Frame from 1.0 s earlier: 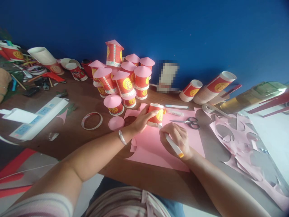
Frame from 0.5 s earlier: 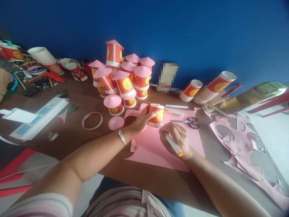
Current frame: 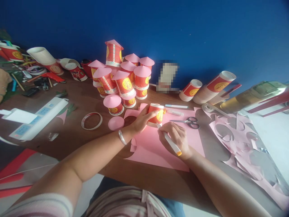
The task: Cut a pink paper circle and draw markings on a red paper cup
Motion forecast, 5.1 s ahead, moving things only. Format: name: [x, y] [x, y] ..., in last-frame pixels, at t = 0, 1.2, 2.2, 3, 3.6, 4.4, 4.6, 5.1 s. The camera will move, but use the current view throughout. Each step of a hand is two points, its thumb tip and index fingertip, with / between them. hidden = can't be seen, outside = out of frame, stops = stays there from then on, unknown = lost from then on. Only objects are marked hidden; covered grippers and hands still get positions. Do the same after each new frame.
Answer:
left hand: [158, 110]/[160, 110] [159, 109]/[159, 110] [159, 110]/[159, 108] [155, 107]/[157, 104] [159, 109]/[158, 110] [159, 110]/[157, 111] [160, 110]/[156, 113] [162, 112]/[160, 112]

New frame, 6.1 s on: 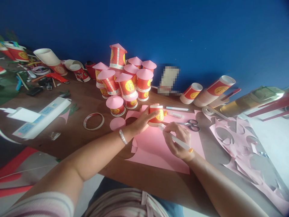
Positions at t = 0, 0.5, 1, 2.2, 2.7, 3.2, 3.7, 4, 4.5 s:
left hand: [160, 110]/[162, 108] [160, 112]/[160, 114] [160, 113]/[160, 115] [159, 114]/[159, 115] stops

